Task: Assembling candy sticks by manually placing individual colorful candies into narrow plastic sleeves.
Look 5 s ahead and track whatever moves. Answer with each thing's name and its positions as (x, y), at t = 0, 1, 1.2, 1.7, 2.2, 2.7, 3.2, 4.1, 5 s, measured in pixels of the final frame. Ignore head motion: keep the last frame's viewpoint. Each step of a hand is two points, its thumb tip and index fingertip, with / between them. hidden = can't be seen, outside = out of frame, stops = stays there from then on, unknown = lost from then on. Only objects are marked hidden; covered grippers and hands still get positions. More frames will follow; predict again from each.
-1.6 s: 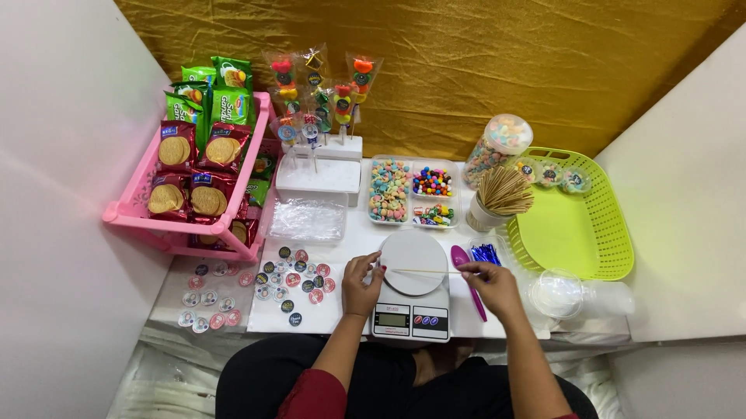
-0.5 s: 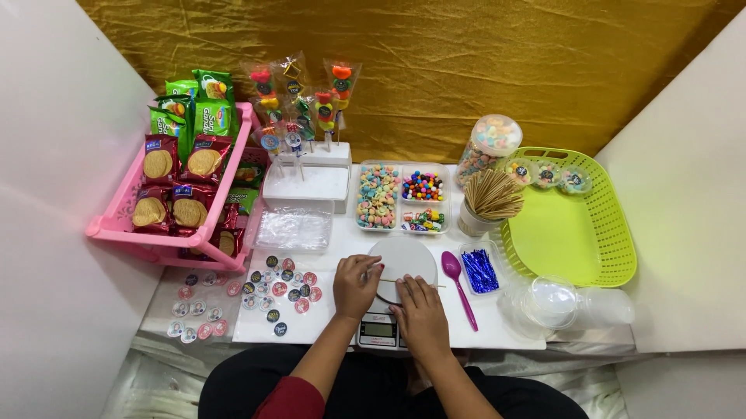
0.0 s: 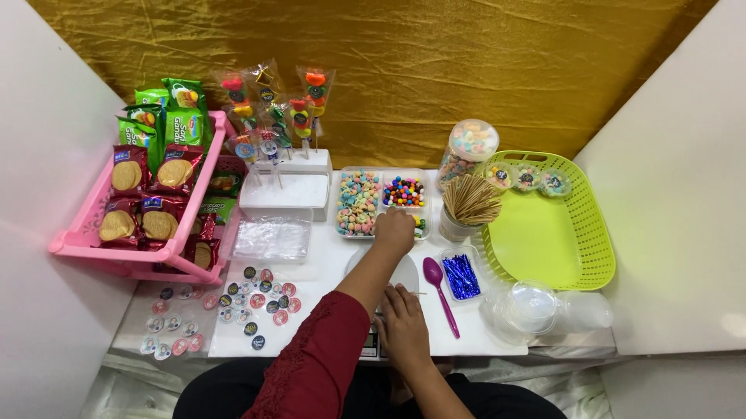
yellow cube candy: hidden hidden (372, 270) (359, 275) (362, 280) (365, 284) (368, 290) (376, 293) (378, 294)
left hand: (404, 232)/(401, 230) (394, 234)/(395, 234) (364, 271)/(365, 271) (351, 279)/(358, 265) (356, 285)/(361, 274) (359, 290)/(363, 278) (365, 296)/(369, 285) (373, 305)/(372, 280) (373, 300)/(374, 289)
right hand: (377, 317)/(383, 292) (379, 318)/(382, 291) (380, 313)/(381, 290) (399, 301)/(390, 297) (403, 295)/(398, 295) (400, 294)/(395, 294) (393, 292)/(388, 294) (395, 298)/(393, 290) (404, 296)/(401, 296)

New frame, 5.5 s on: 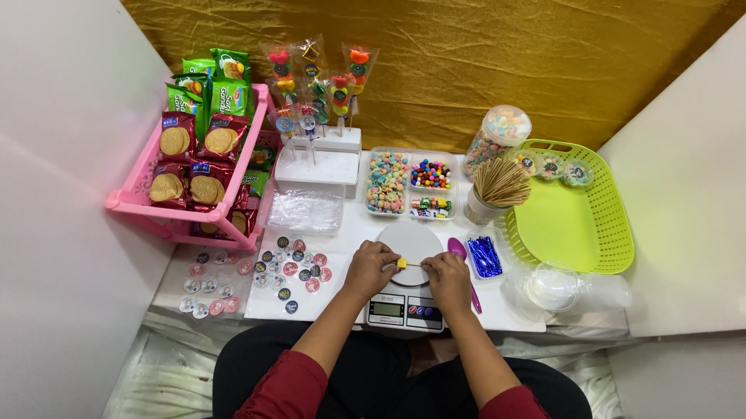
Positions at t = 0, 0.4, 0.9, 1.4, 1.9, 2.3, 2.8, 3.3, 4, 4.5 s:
green cube candy: hidden hidden hidden hidden hidden (392, 238) (386, 246) (383, 254) stops
left hand: (398, 269)/(399, 259) (400, 241)/(403, 229) (433, 206)/(432, 208) (432, 206)/(430, 206) (442, 211)/(437, 208) (395, 250)/(393, 237) (382, 252)/(385, 241) (377, 258)/(382, 249) stops

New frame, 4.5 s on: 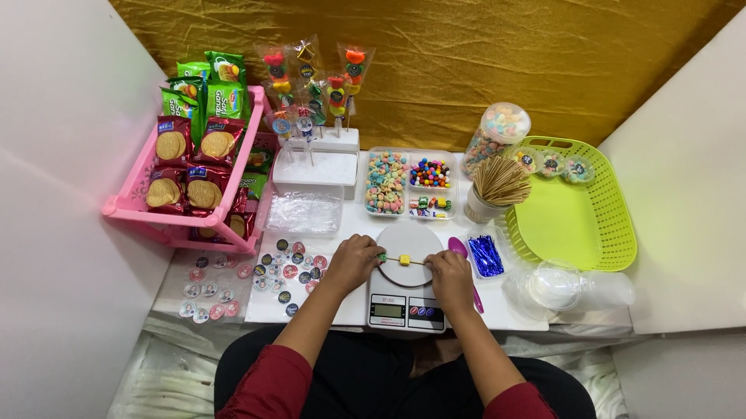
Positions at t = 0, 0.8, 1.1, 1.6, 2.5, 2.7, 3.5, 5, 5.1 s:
green cube candy: (382, 256) (391, 259) (391, 259) (395, 259) (397, 259) (397, 258) (396, 257) (403, 258) (403, 257)
orange cube candy: hidden hidden hidden hidden hidden hidden (419, 207) (385, 253) (385, 254)
left hand: (378, 262)/(382, 252) (385, 264)/(390, 253) (388, 267)/(389, 251) (391, 268)/(392, 255) (409, 206)/(410, 205) (412, 202)/(412, 202) (415, 206)/(412, 209) (382, 258)/(387, 247) (383, 259)/(387, 247)

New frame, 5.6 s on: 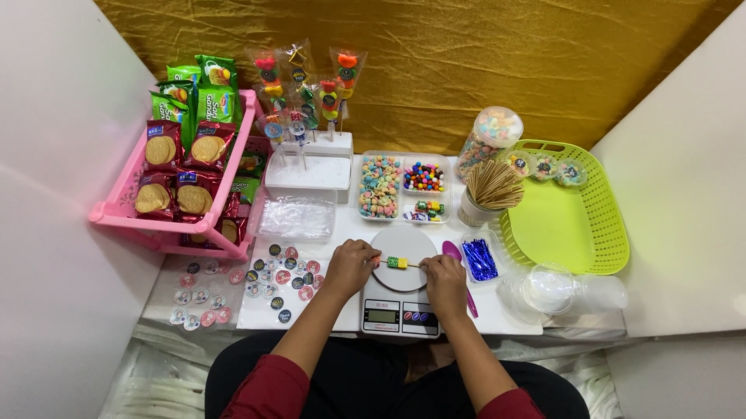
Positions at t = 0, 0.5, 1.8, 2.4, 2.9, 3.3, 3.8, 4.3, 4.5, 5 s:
left hand: (373, 264)/(378, 254) (373, 267)/(377, 256) (371, 270)/(374, 257) (373, 269)/(373, 258) (372, 269)/(372, 260) (372, 270)/(373, 255) (376, 272)/(377, 260) (378, 272)/(375, 247) (335, 234)/(333, 218) (293, 224)/(299, 216)

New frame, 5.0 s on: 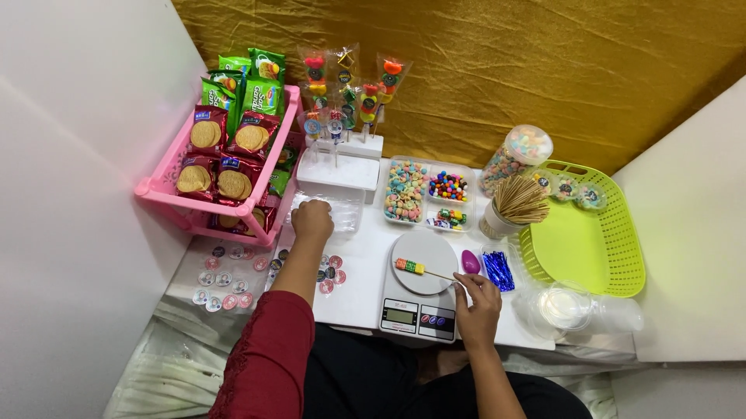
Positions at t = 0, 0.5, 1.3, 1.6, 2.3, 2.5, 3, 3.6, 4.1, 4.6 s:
wooden skewer: (431, 274) hidden hidden hidden (446, 276) (457, 276) (470, 271) (460, 275) (445, 279) (440, 275)
yellow cube candy: (420, 269) hidden hidden (422, 269) (434, 271) (446, 273) (460, 265) (449, 270) (434, 274) (428, 270)
green cube candy: (410, 267) (414, 266) (414, 266) (414, 266) (425, 270) (436, 270) (451, 262) (439, 267) (425, 272) (419, 268)
orange cube candy: (401, 264) (404, 264) (404, 264) (404, 264) (416, 267) (427, 268) (442, 258) (430, 264) (416, 270) (410, 265)
clear plastic sleeve: (326, 214) (399, 252) (412, 268) (410, 257) (390, 254) (396, 254) (408, 256) (413, 260) (416, 267) (403, 264)
left hand: (322, 218)/(328, 212) (380, 246)/(389, 242) (403, 262)/(403, 261) (395, 255)/(393, 246) (385, 262)/(383, 270) (386, 262)/(378, 273) (405, 265)/(405, 252) (404, 266)/(407, 263) (416, 266)/(416, 251) (387, 267)/(370, 250)
right hand: (455, 288)/(455, 276) (438, 253)/(423, 251) (427, 258)/(425, 255) (426, 257)/(427, 244) (458, 279)/(457, 278) (471, 279)/(469, 278) (483, 279)/(481, 277) (473, 279)/(472, 279) (458, 282)/(457, 281) (461, 284)/(460, 282)

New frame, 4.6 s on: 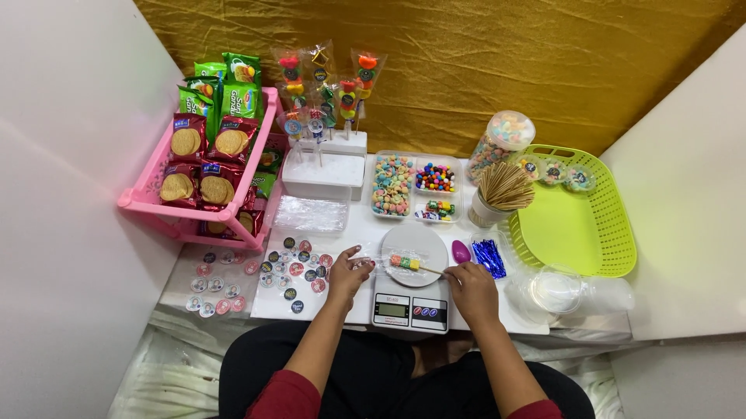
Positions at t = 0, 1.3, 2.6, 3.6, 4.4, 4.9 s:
wooden skewer: (427, 269) (411, 268) (403, 267) (383, 262) (403, 291) (394, 297)
yellow cube candy: (415, 265) (398, 264) (390, 260) (373, 248) (405, 283) (397, 285)
green cube candy: (406, 263) (389, 261) (381, 257) (367, 240) (408, 274) (397, 273)
orange cube candy: (396, 261) (380, 259) (373, 254) (360, 232) (412, 262) (400, 261)
clear plastic sleeve: (390, 261) (403, 266) (397, 262) (377, 254) (407, 273) (399, 274)
left hand: (374, 265)/(358, 249) (377, 268)/(369, 255) (378, 264)/(373, 251) (380, 258)/(358, 234) (396, 296)/(397, 287) (394, 296)/(394, 293)
right hand: (448, 276)/(446, 275) (441, 278)/(439, 271) (432, 278)/(431, 275) (406, 292)/(406, 287) (402, 285)/(405, 283) (392, 316)/(402, 280)

